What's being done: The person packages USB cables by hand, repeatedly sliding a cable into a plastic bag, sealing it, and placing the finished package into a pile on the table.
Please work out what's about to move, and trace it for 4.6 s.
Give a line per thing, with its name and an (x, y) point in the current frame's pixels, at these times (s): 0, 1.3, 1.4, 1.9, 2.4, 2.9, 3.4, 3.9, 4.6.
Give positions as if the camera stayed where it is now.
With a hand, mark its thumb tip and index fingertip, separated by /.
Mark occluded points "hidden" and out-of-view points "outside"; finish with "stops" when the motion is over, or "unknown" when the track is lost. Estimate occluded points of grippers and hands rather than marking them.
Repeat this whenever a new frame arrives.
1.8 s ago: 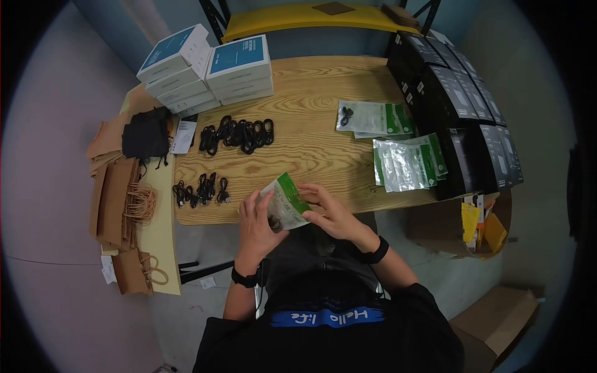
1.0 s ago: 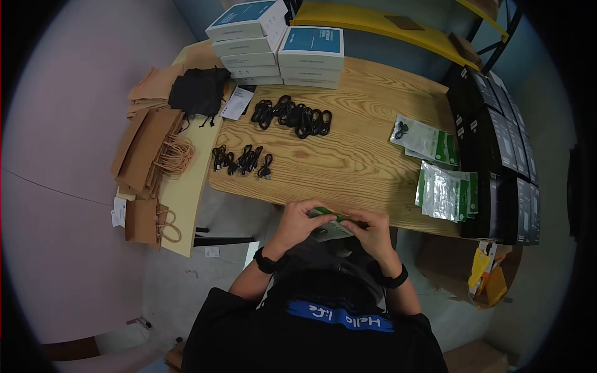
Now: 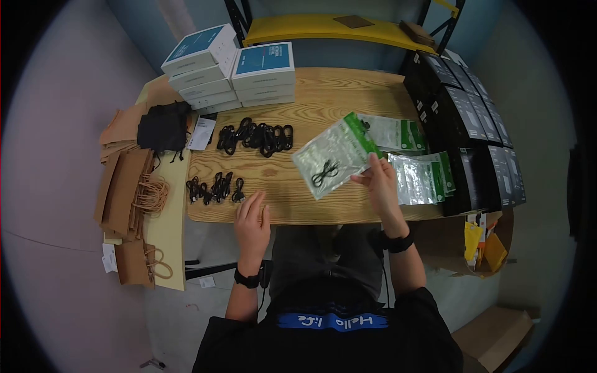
green-topped plastic bag with cable: (336, 156) (361, 135) stops
green-topped plastic bag: (416, 179) (419, 180) (408, 184) (304, 188) (300, 193) (298, 195) (299, 199) stops
coiled black USB cable: (239, 190) (289, 207) (285, 207) (303, 210) (355, 205) (344, 203) (337, 200) (336, 191) (334, 190)
left hand: (267, 207)/(262, 191) (293, 215)/(293, 205) (287, 213)/(287, 204) (302, 219)/(301, 209) (334, 210)/(328, 170) (332, 215)/(325, 170) (335, 222)/(328, 175) stops
right hand: (374, 156)/(363, 166) (406, 206)/(407, 199) (401, 208)/(401, 201) (313, 224)/(314, 210) (352, 208)/(348, 208) (337, 208)/(340, 197) (329, 204)/(332, 197) (330, 194)/(334, 190) (327, 192)/(331, 188)

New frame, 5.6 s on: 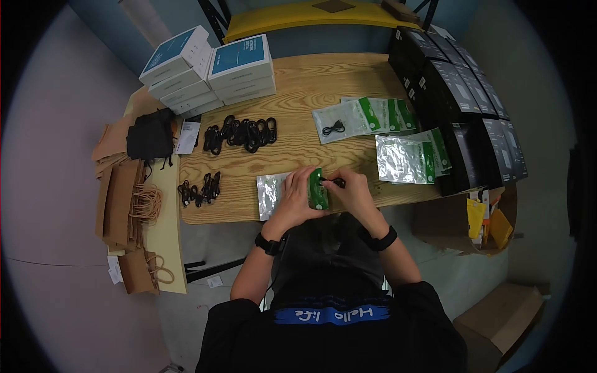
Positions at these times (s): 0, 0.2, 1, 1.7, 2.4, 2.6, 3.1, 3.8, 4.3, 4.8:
green-topped plastic bag: (291, 194) (291, 194) (300, 205) (308, 213) (305, 165) (324, 130) (332, 125) (359, 119) stops
coiled black USB cable: (334, 182) (329, 184) (310, 203) (310, 211) (314, 159) (335, 128) (338, 128) (370, 120) stops
coiled black USB cable: (215, 186) (215, 186) (215, 186) (215, 186) (215, 186) (215, 186) (215, 186) (215, 186) (215, 181) (228, 186)
left hand: (326, 213)/(313, 167) (326, 212)/(312, 167) (318, 198)/(298, 164) (310, 200)/(304, 197) (263, 179)/(260, 164) (279, 186)/(272, 169) (328, 162)/(327, 135) (359, 144)/(359, 111) (237, 186)/(230, 172) (229, 192)/(228, 176)
right hand: (328, 183)/(332, 175) (323, 186)/(323, 180) (321, 198)/(325, 196) (322, 203)/(330, 205) (337, 153)/(330, 167) (353, 132)/(345, 135) (348, 188)/(348, 181) (355, 185)/(352, 184) (391, 178)/(366, 184) (390, 180)/(370, 181)

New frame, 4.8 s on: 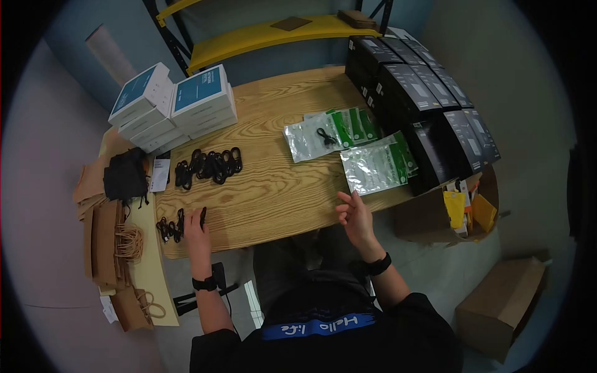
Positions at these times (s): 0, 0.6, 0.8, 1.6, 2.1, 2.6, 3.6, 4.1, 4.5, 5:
green-topped plastic bag: (373, 168) (285, 205) (278, 202) (278, 202) (279, 205) (278, 205) (279, 204) (279, 203) (279, 200) (284, 203)
coiled black USB cable: (202, 218) (237, 214) (284, 226) (320, 205) (318, 208) (320, 206) (313, 208) (317, 209) (315, 208) (320, 201)
left hand: (204, 225)/(201, 209) (239, 221)/(229, 203) (283, 238)/(280, 216) (305, 205)/(297, 197) (306, 198)/(298, 202) (302, 199)/(298, 201) (305, 207)/(295, 199) (311, 212)/(301, 199) (305, 205)/(298, 191) (311, 211)/(309, 202)
right hand: (357, 191)/(337, 195) (276, 233)/(265, 242) (281, 226)/(271, 228) (313, 205)/(314, 196) (308, 213)/(309, 204) (307, 211)/(312, 205) (312, 211)/(310, 202) (312, 213)/(310, 204) (313, 211)/(309, 204) (318, 204)/(318, 196)

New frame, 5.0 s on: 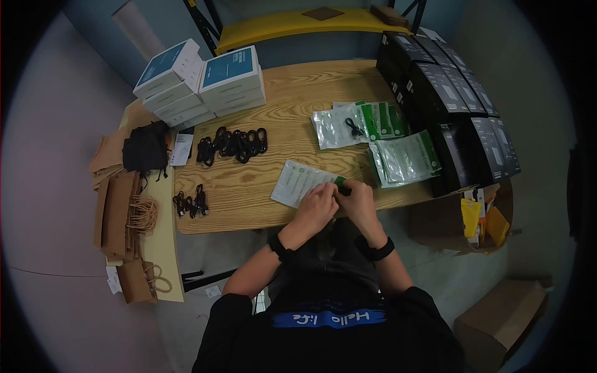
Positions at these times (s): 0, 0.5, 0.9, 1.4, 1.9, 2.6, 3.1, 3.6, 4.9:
green-topped plastic bag: (307, 187) (305, 180) (311, 190) (307, 196) (303, 195) (308, 211) (305, 207) (314, 214) (334, 139)
coiled black USB cable: (343, 190) (337, 194) (315, 196) (316, 201) (311, 197) (310, 217) (310, 215) (318, 219) (330, 141)
coiled black USB cable: (201, 200) (201, 200) (201, 200) (201, 200) (201, 200) (201, 200) (201, 200) (201, 200) (255, 198)
left hand: (333, 198)/(332, 189) (328, 193)/(323, 186) (344, 204)/(343, 199) (320, 219)/(320, 177) (320, 207)/(307, 168) (305, 196)/(307, 194) (287, 192)/(279, 211) (284, 193)/(281, 210) (256, 209)/(253, 199)
right hand: (340, 193)/(342, 185) (333, 199)/(332, 191) (339, 199)/(340, 197) (335, 204)/(328, 198) (330, 197)/(339, 173) (325, 201)/(324, 200) (321, 194)/(316, 203) (324, 192)/(319, 198) (347, 186)/(340, 187)

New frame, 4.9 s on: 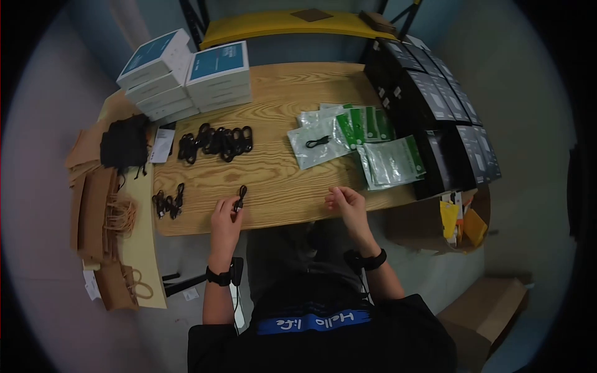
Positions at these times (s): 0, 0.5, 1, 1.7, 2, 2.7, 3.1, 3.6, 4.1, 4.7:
green-topped plastic bag: (395, 161) (396, 161) (396, 161) (281, 198) (281, 193) (282, 198) stops
coiled black USB cable: (240, 199) (263, 200) (263, 203) (237, 201) (286, 208) (327, 191) (324, 192) (320, 195) (321, 187) (313, 182)
left hand: (242, 210)/(238, 200) (267, 212)/(265, 201) (266, 212)/(263, 202) (243, 211)/(230, 199) (285, 224)/(281, 207) (301, 223)/(298, 197) (301, 223)/(299, 198) (301, 223)/(299, 196) (302, 224)/(302, 198) (305, 224)/(306, 199)
right hand: (336, 188)/(328, 189) (377, 182)/(385, 177) (383, 179)/(386, 174) (265, 232)/(267, 218) (281, 215)/(280, 209) (321, 195)/(318, 191) (319, 196)/(316, 193) (316, 201)/(317, 196) (318, 192)/(314, 192) (313, 186)/(316, 180)

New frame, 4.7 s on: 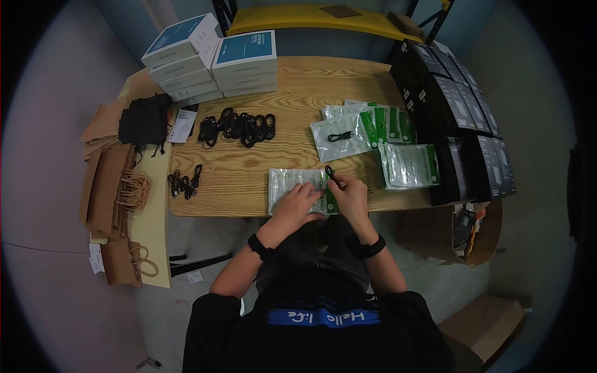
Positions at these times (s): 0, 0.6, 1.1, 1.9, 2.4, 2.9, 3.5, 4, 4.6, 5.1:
green-topped plastic bag: (303, 191) (303, 191) (304, 192) (303, 191) (301, 190) (301, 189) (299, 190) (312, 205) (309, 212) (307, 188)
coiled black USB cable: (332, 176) (334, 174) (337, 173) (341, 187) (349, 183) (332, 187) (322, 200) (314, 204) (311, 209) (311, 184)
left hand: (320, 217)/(323, 191) (322, 217)/(323, 189) (325, 217)/(325, 182) (327, 218)/(325, 171) (328, 214)/(323, 170) (330, 213)/(320, 166) (330, 213)/(325, 166) (319, 198)/(318, 182) (307, 185)/(300, 201) (273, 173)/(284, 168)
right hand: (331, 180)/(335, 174) (332, 179)/(338, 173) (334, 178)/(338, 172) (334, 189)/(330, 185) (347, 183)/(348, 182) (337, 195)/(336, 182) (325, 206)/(322, 200) (332, 198)/(337, 190) (333, 200)/(330, 203) (326, 184)/(324, 198)

